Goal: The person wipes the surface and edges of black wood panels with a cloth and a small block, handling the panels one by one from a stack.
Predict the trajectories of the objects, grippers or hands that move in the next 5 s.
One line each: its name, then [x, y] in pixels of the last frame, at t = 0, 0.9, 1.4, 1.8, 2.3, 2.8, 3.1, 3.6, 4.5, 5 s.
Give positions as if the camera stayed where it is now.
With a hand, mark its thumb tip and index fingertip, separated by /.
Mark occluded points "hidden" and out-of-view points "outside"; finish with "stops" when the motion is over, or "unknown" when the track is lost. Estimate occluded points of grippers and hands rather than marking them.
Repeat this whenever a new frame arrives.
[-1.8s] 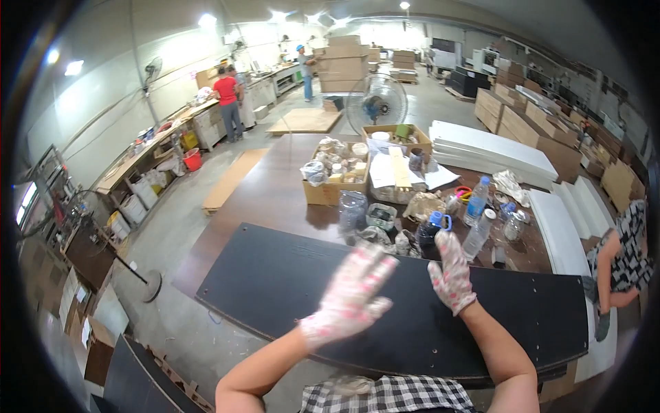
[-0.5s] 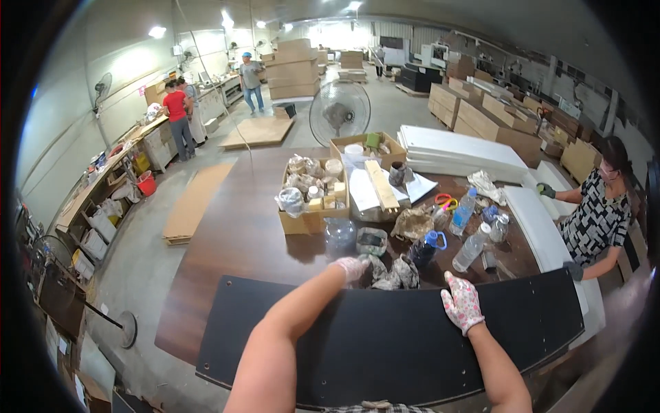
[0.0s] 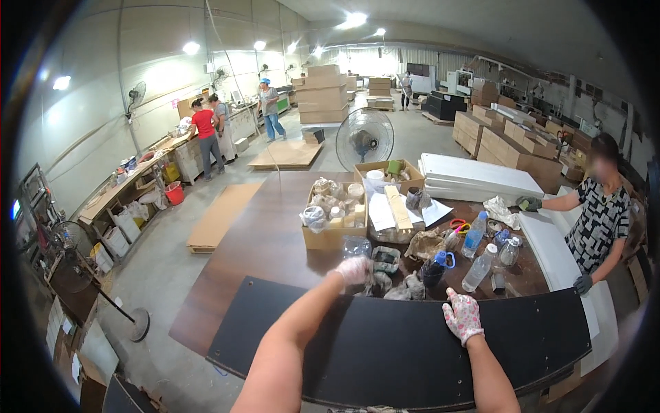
dirty gray cloth: [396, 287] [362, 339] [387, 349] [384, 332] [405, 321] [294, 283] [214, 267] [188, 330] [392, 349] [495, 323]
left hand: [365, 275]/[365, 273] [322, 320]/[322, 315] [376, 338]/[383, 314] [376, 314]/[378, 302] [384, 336]/[401, 314] [289, 290]/[291, 282] [227, 278]/[234, 276] [195, 346]/[191, 334] [392, 337]/[409, 316] [385, 300]/[387, 288]
right hand: [441, 307]/[445, 292] [411, 331]/[418, 298] [407, 347]/[393, 340] [399, 351]/[389, 334] [435, 300]/[430, 290] [453, 295]/[448, 288] [447, 293]/[442, 285] [450, 294]/[443, 288] [386, 345]/[394, 309] [477, 332]/[493, 316]

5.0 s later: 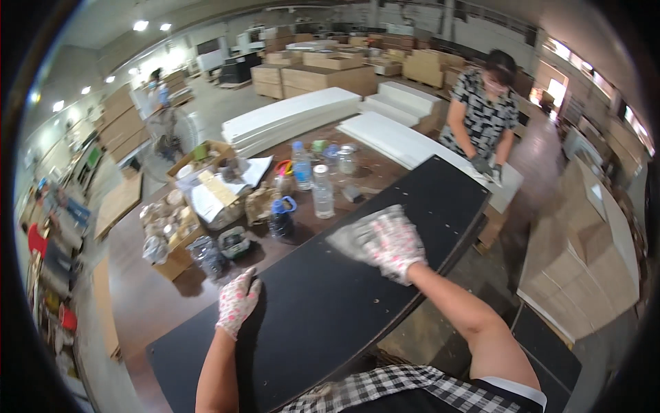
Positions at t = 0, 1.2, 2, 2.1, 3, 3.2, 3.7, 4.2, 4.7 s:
dirty gray cloth: [369, 236] [489, 217] [379, 201] [415, 180] [343, 261] [308, 269] [367, 274] stops
plastic jug with blue cap and handle: [282, 219] [282, 219] [282, 219] [282, 219] [282, 219] [282, 219] [282, 219] [274, 223] [262, 201]
left hand: [255, 284]/[249, 272] [225, 285]/[220, 289] [339, 266]/[338, 240] [347, 266]/[345, 240] [354, 294]/[361, 266] [329, 293]/[324, 268] [389, 297]/[389, 279] stops
right hand: [359, 253]/[365, 230] [488, 197]/[495, 200] [379, 218]/[376, 204] [399, 188]/[403, 174] [349, 233]/[341, 220] [346, 237]/[337, 225] [351, 232]/[342, 223] [272, 215]/[265, 203] [271, 190]/[262, 181]

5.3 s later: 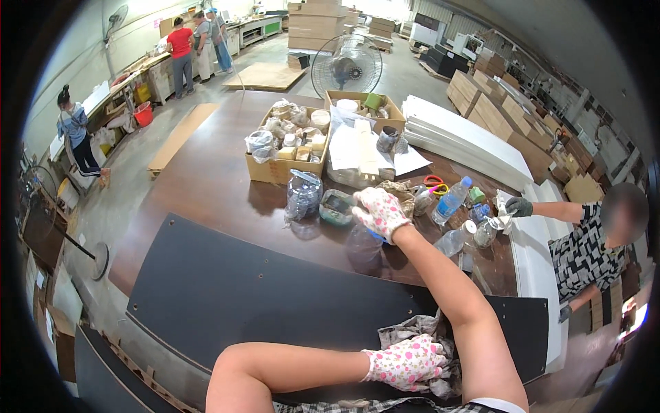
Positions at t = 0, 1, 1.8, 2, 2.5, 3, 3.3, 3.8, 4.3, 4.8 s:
dirty gray cloth: [421, 346] [417, 337] [321, 321] [329, 319] [340, 317] [331, 316] [355, 323] [344, 330] [349, 339] [351, 335]
small dark sanding block: [338, 205] [278, 227] [178, 198] [182, 203] [215, 215] [207, 218] [337, 260] [261, 239] [337, 263] [398, 279]
left hand: [418, 388]/[431, 372] [426, 387]/[453, 370] [361, 358]/[378, 342] [367, 358]/[387, 342] [362, 360]/[386, 338] [354, 360]/[375, 343] [350, 367]/[370, 348] [335, 370]/[355, 357] [337, 370]/[362, 359] [335, 363]/[357, 352]
right hand: [354, 213]/[356, 201] [278, 234]/[277, 219] [172, 206]/[185, 201] [175, 206]/[188, 198] [208, 218]/[212, 206] [205, 224]/[206, 211] [335, 265]/[331, 246] [265, 247]/[266, 227] [345, 276]/[350, 254] [407, 287]/[413, 272]

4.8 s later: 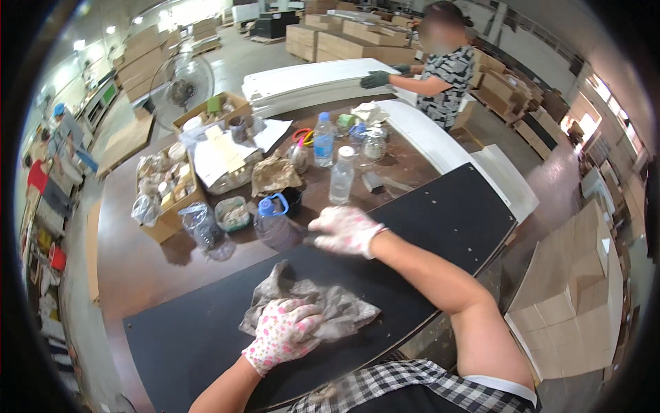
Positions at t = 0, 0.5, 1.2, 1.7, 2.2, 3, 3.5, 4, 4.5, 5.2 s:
dirty gray cloth: [307, 309] [336, 281] [387, 246] [390, 243] [433, 195] [339, 232] [122, 306] [212, 292] [372, 208] [431, 178]
small dark sanding block: [313, 237] [372, 208] [471, 156] [387, 194] [489, 203] [494, 202] [453, 223] [441, 227] [517, 208] [466, 169]
left hand: [316, 339]/[324, 318] [344, 312]/[349, 290] [392, 272]/[397, 250] [397, 270]/[401, 245] [446, 213]/[441, 191] [356, 234]/[344, 216] [123, 310]/[126, 309] [212, 305]/[203, 280] [374, 226]/[374, 199] [430, 190]/[429, 173]
right hand: [323, 239]/[321, 223] [380, 210]/[379, 200] [471, 160]/[471, 156] [400, 199]/[398, 192] [491, 203]/[489, 194] [497, 201]/[494, 194] [455, 222]/[453, 212] [440, 226]/[439, 215] [518, 214]/[517, 203] [472, 174]/[466, 167]

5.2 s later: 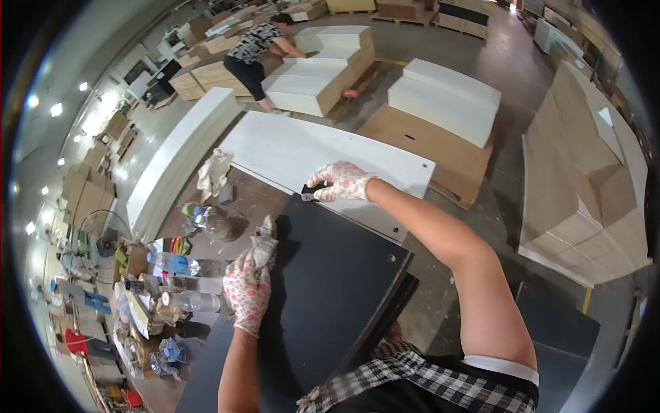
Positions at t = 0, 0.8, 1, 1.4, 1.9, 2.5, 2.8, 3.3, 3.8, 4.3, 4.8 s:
dirty gray cloth: [258, 253] [255, 243] [262, 238] [263, 237] [245, 276] [208, 342] [204, 357] [209, 399] outside outside outside
small dark sanding block: [311, 192] [387, 316] [416, 256] [414, 266] [367, 337] [341, 367] [310, 382] outside outside outside outside
left hand: [264, 269]/[252, 249] [258, 260]/[247, 245] [263, 257]/[252, 241] [265, 256]/[253, 239] [252, 290]/[239, 268] [219, 353]/[204, 337] [221, 365]/[205, 351] [222, 406]/[211, 395] outside outside outside
right hand: [321, 197]/[315, 185] [395, 315]/[398, 302] [412, 272]/[418, 254] [406, 283]/[413, 266] [369, 349]/[369, 340] [340, 375]/[342, 365] [323, 390]/[322, 381] outside outside outside outside

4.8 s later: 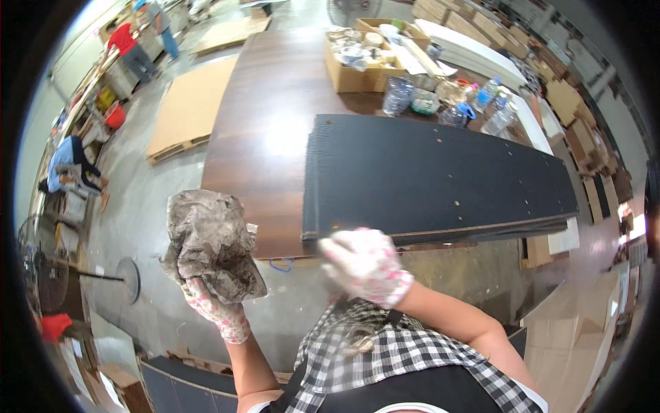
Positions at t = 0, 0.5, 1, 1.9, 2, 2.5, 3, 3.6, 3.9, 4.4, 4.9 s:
dirty gray cloth: [212, 245] [278, 232] [445, 231] [542, 209] [541, 206] [565, 205] [520, 218] [277, 232] [211, 297] [288, 316] [308, 331]
small dark sanding block: [324, 250] [402, 248] [474, 238] [577, 225] [570, 236] [546, 282] [567, 222] [547, 195] [541, 198] [482, 231] [300, 241]
left hand: [188, 280]/[182, 260] [246, 272]/[235, 234] [427, 261]/[426, 228] [535, 231]/[547, 218] [536, 232]/[546, 220] [562, 226]/[570, 219] [515, 245]/[526, 231] [276, 267]/[267, 243] [176, 296]/[168, 280] [250, 332]/[236, 325] [281, 352]/[270, 343]
right hand: [333, 265]/[330, 246] [409, 267]/[417, 251] [475, 251]/[483, 237] [577, 228]/[578, 227] [570, 238]/[571, 236] [546, 282]/[549, 280] [566, 227]/[572, 219] [550, 194]/[550, 188] [542, 204]/[543, 195] [489, 238]/[485, 228] [320, 242]/[314, 238]

